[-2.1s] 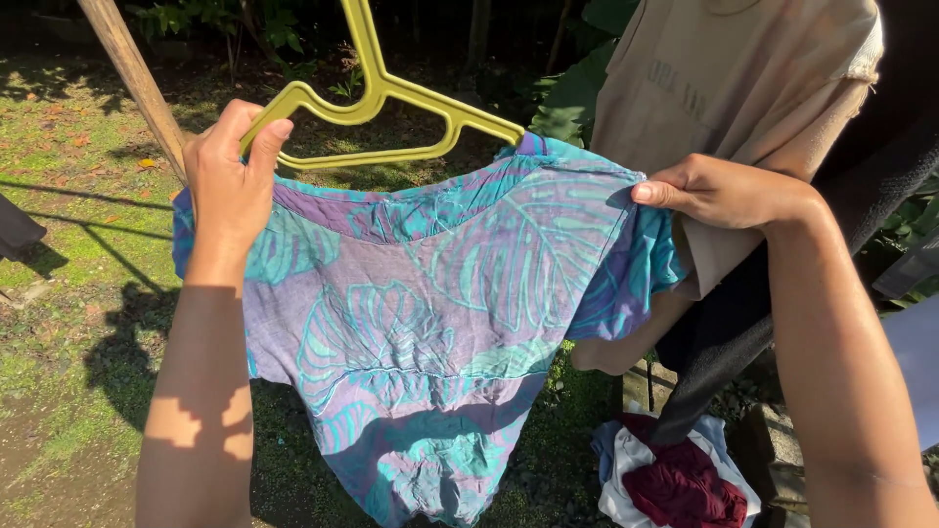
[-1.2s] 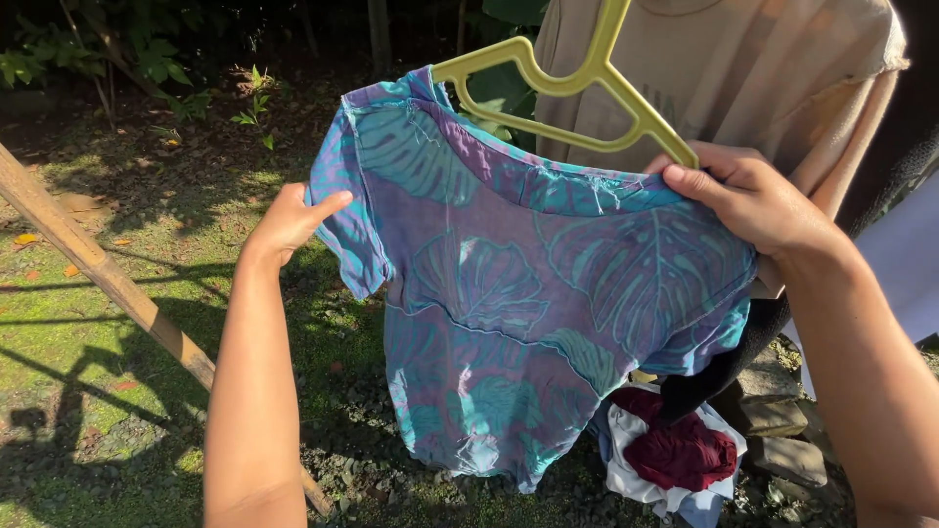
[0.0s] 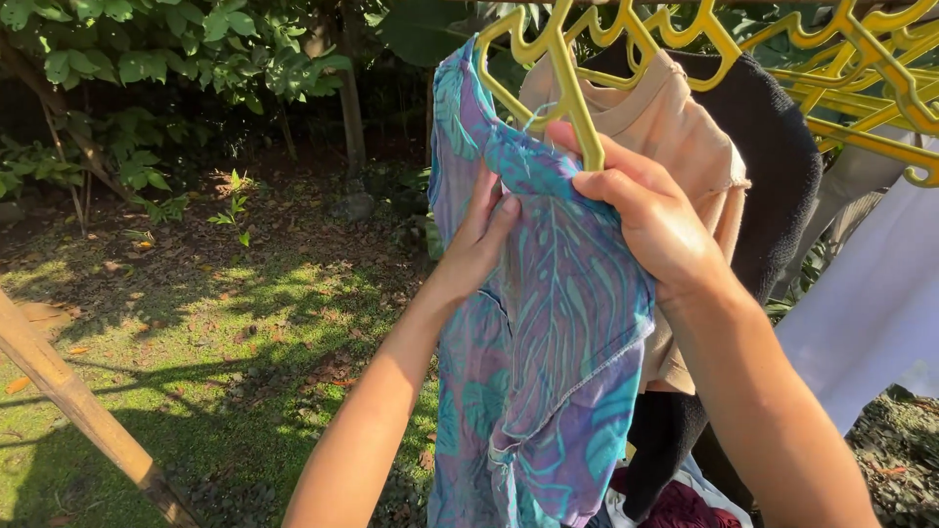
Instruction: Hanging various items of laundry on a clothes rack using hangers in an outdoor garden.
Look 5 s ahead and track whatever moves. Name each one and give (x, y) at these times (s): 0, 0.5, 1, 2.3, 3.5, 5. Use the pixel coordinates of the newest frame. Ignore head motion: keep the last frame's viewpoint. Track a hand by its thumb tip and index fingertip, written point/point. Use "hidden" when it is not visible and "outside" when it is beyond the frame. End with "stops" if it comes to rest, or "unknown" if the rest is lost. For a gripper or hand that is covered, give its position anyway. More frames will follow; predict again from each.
teal and purple leaf-print dress: (536, 323) (527, 287) (507, 315) (457, 314) (377, 341) (515, 323)
yellow-green plastic hanger: (558, 73) (526, 50) (513, 79) stops
left hand: (516, 203)/(498, 152) (514, 150)/(514, 130) (510, 320)/(489, 213) (415, 381)/(413, 374) (240, 384)/(223, 388) (509, 467)/(494, 435)
right hand: (580, 180)/(546, 136) (531, 78)/(511, 68) (506, 183)/(506, 138) (496, 338)/(489, 321) (472, 263)/(475, 261) (507, 424)/(505, 409)

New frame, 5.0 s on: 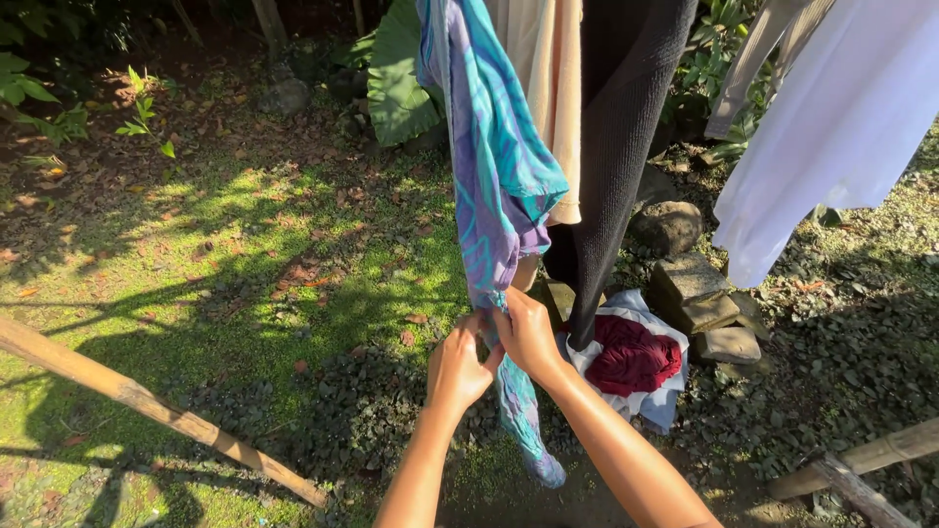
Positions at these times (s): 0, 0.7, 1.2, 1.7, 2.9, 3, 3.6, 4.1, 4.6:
teal and purple leaf-print dress: (496, 220) (467, 179) (376, 247) (454, 346) stops
maroon long-sleeved shirt: (628, 356) (628, 356) (628, 356) (628, 356) (628, 356) (628, 356) (611, 333) (603, 361) (606, 350)
left hand: (500, 345)/(484, 320) (469, 238)/(474, 195) (539, 336)/(527, 312) (573, 423)/(574, 403) (577, 477)/(572, 457) (581, 479)/(575, 459) (561, 450)/(533, 422) (535, 431)/(528, 428) (528, 414)/(526, 403)
right hand: (495, 307)/(493, 294) (482, 328)/(477, 313) (517, 393)/(514, 378) (553, 438)/(552, 426) (583, 450)/(589, 444) (580, 446)/(582, 444) (560, 424)/(548, 425) (571, 445)/(576, 451) (617, 439)/(608, 441)

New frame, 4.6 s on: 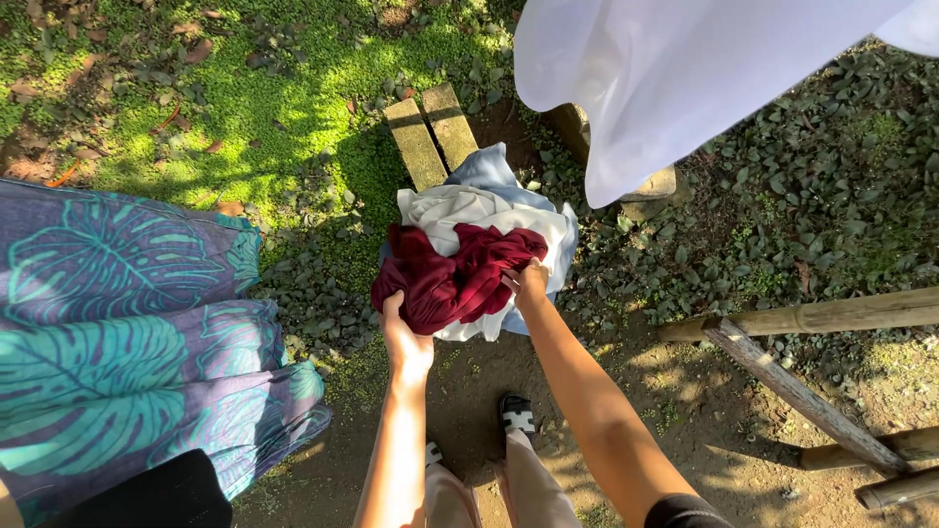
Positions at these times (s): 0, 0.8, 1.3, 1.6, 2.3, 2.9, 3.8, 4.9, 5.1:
maroon long-sleeved shirt: (448, 279) (460, 264) (485, 272) (509, 263) hidden hidden hidden hidden hidden
left hand: (398, 294)/(398, 272) (406, 316)/(414, 264) (432, 326)/(427, 275) (466, 311)/(447, 257) (466, 283)/(468, 262) (488, 384)/(476, 312) outside outside outside
right hand: (533, 255)/(523, 257) (493, 249)/(501, 243) (500, 224)/(504, 210) (488, 242)/(515, 203) (471, 292)/(490, 214) (483, 310)/(488, 279) outside outside outside

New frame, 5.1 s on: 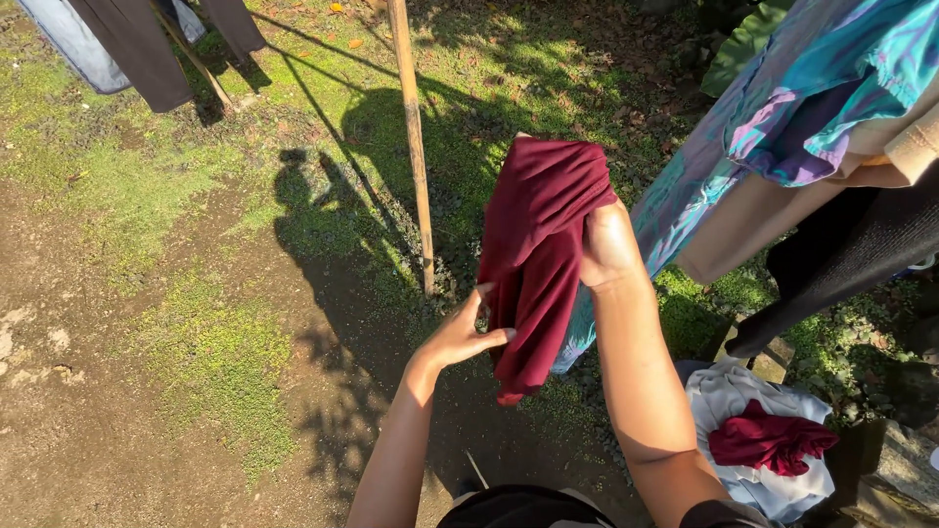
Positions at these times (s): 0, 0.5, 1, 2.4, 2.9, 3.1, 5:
maroon long-sleeved shirt: (538, 249) (463, 313) (416, 252) (362, 43) outside outside outside
left hand: (509, 323)/(492, 280) (428, 254)/(438, 261) (429, 218)/(412, 185) outside outside outside outside
right hand: (582, 166)/(547, 154) (524, 215)/(488, 169) (447, 276)/(433, 243) (497, 49)/outside outside outside outside

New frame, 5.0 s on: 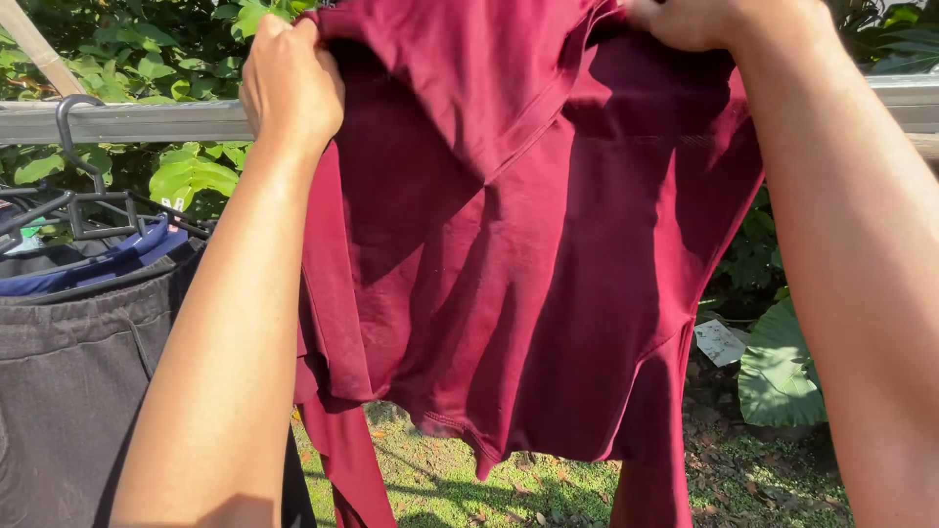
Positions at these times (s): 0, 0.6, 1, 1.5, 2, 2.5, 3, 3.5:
maroon long-sleeved shirt: (514, 235) (521, 267) (480, 266) (321, 274) stops
dark grey drawstring trousers on a black hanger: (88, 403) (88, 403) (88, 403) (88, 403) (13, 463) (17, 461) outside outside
navy blue garment on a black hanger: (95, 264) (95, 264) (95, 264) (95, 264) outside (158, 269) hidden hidden
left hand: (313, 51)/(314, 47) (336, 40)/(334, 38) (301, 130)/(270, 60) (210, 176)/(197, 86) (172, 181)/(155, 99) (84, 190)/(101, 101) (36, 196)/(41, 107) (46, 212)/(61, 122)
right hand: (611, 48)/(634, 27) (654, 22)/(675, 49) (519, 84)/(534, 40) (278, 148)/(239, 95) (229, 174)/(191, 91) (186, 163)/(135, 83) (200, 164)/(150, 76) (220, 179)/(180, 93)

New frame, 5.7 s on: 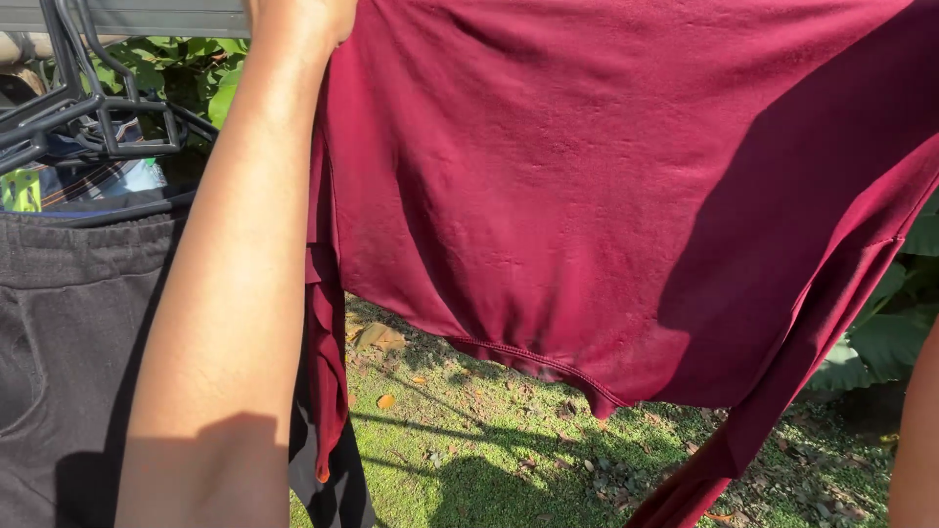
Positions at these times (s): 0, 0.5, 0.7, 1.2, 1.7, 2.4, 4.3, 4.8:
maroon long-sleeved shirt: hidden hidden hidden (523, 184) (549, 191) (556, 160) (559, 183) (558, 175)
dark grey drawstring trousers on a black hanger: (103, 367) (103, 367) (128, 389) (133, 395) (212, 402) (224, 366) (196, 332) (196, 332)
navy blue garment on a black hanger: (110, 216) (110, 216) (78, 232) (8, 268) outside (3, 391) (112, 211) (112, 211)

